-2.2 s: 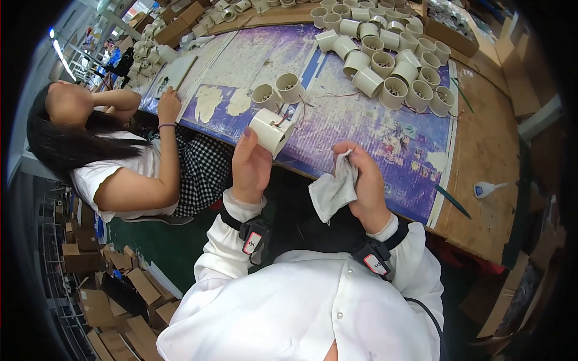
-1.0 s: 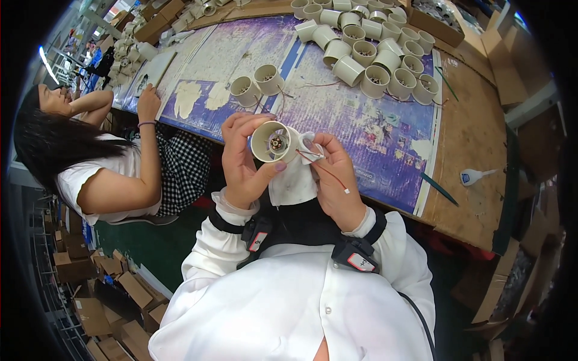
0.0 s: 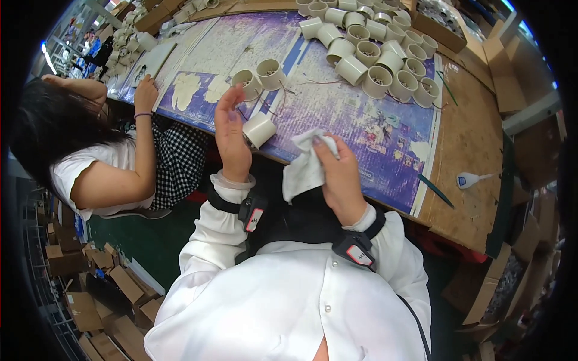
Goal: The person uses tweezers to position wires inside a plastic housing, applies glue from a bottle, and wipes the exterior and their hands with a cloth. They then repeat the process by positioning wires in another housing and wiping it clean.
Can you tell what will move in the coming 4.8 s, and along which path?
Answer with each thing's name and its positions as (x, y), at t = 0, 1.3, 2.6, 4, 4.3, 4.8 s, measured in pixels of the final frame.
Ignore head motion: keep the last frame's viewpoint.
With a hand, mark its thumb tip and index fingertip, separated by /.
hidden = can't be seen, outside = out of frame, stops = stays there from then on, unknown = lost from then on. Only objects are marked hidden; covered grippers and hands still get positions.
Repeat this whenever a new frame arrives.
cream plastic housing with wires: (258, 130) (238, 119) (225, 108) (233, 129) (239, 135) (243, 136)
white wiping cloth: (305, 166) (335, 167) (335, 167) (318, 167) (294, 165) (282, 172)
left hand: (236, 111)/(237, 90) (247, 126)/(228, 97) (235, 105)/(208, 96) (210, 134)/(222, 103) (219, 141)/(229, 106) (228, 142)/(236, 110)
right hand: (317, 142)/(315, 136) (349, 140)/(347, 131) (349, 141)/(348, 134) (320, 144)/(317, 135) (285, 146)/(288, 142) (266, 154)/(272, 150)

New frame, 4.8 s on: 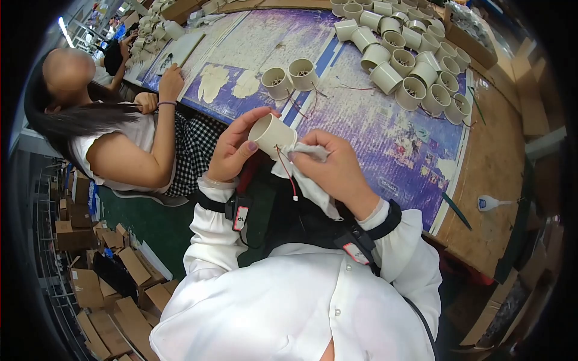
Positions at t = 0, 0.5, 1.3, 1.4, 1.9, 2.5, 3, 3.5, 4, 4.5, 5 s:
cream plastic housing with wires: (272, 136) (263, 133) (275, 130) (271, 125) (260, 104) stops
white wiping cloth: (309, 177) (321, 152) (300, 155) (298, 163) (368, 150) (397, 161) (381, 153) (381, 179) (479, 147) stops
left hand: (256, 142)/(266, 108) (239, 135)/(258, 104) (261, 132)/(267, 99) (259, 128)/(260, 97) (246, 101)/(230, 83) (327, 120)/(354, 118) (370, 148)/(372, 146) (365, 165)/(368, 161) (370, 150)/(364, 160) (339, 119)/(348, 160) (369, 151)/(372, 179)
right hand: (294, 157)/(300, 153) (321, 143)/(319, 131) (316, 157)/(306, 145) (315, 163)/(304, 152) (372, 132)/(369, 117) (410, 137)/(405, 124) (416, 149)/(410, 130) (403, 187)/(406, 174) (479, 163)/(486, 150) (412, 164)/(413, 156) (367, 169)/(363, 152)

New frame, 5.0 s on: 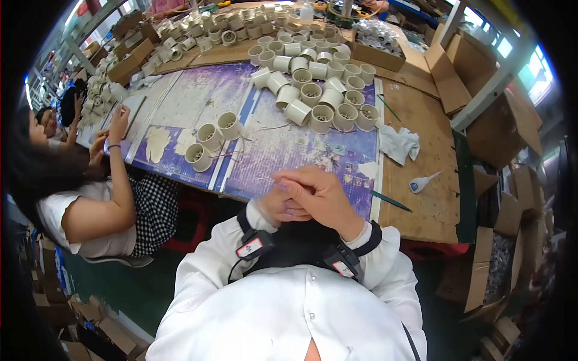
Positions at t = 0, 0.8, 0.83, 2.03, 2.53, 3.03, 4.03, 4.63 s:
cream plastic housing with wires: (298, 112) (298, 128) (299, 132) (300, 173) (299, 169) (298, 168) (290, 174) (291, 179)
left hand: (291, 175)/(300, 197) (262, 164)/(266, 163) (256, 158)/(261, 155) (287, 153)/(314, 163) (295, 161)/(304, 151) (306, 176)/(299, 150) (279, 173)/(308, 161) (280, 164)/(295, 158)
right hand: (289, 188)/(282, 176) (300, 139)/(299, 113) (301, 143)/(299, 115) (305, 158)/(305, 150) (308, 146)/(310, 144) (314, 143)/(314, 143) (321, 161)/(318, 157) (326, 173)/(324, 168)

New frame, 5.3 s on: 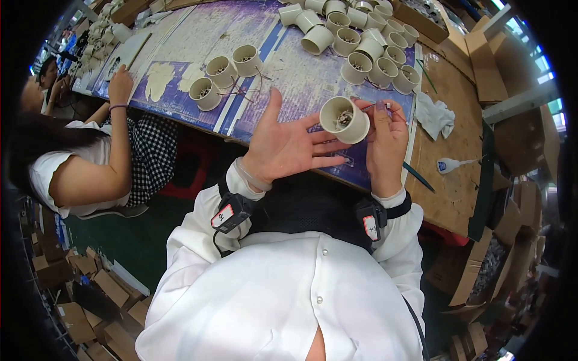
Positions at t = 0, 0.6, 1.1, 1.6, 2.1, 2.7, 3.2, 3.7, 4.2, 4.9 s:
cream plastic housing with wires: (344, 120) (323, 117) (335, 116) stops
white wiping cloth: (433, 116) (433, 116) (437, 115) (361, 145) (269, 150) (271, 147) (297, 143) (296, 165) (286, 154) (407, 127)
left hand: (275, 89)/(341, 113) (314, 135)/(310, 97) (333, 122)/(323, 79) (222, 75)/(295, 59) (204, 87)/(282, 62) (207, 80)/(294, 54) (215, 88)/(296, 69) (214, 88)/(287, 61) (232, 86)/(308, 74) (261, 101)/(283, 85)
right hand: (382, 105)/(379, 99) (342, 98)/(341, 93) (423, 101)/(430, 100) (386, 120)/(391, 112) (271, 148)/(261, 133) (277, 143)/(263, 129) (292, 140)/(282, 127) (290, 157)/(283, 147) (283, 148)/(280, 140) (427, 110)/(429, 104)

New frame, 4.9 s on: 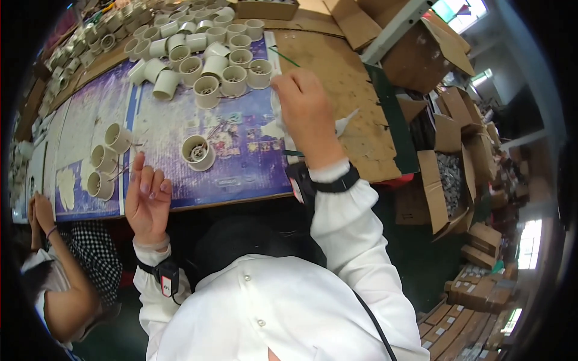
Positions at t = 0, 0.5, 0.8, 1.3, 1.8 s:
white wiping cloth: (278, 117) (295, 101) (295, 101) (295, 101) (271, 116)
small white glue bottle with blue label: (341, 125) (341, 125) (338, 126) (238, 176) (240, 185)
left hand: (133, 176)/(144, 152) (134, 185)/(146, 165) (162, 195)/(179, 171) (244, 190)/(240, 153) (237, 168)/(251, 158)
right hand: (278, 94)/(276, 88) (347, 133)/(354, 131) (337, 120)/(338, 115) (257, 174)/(248, 152) (292, 117)/(284, 117)

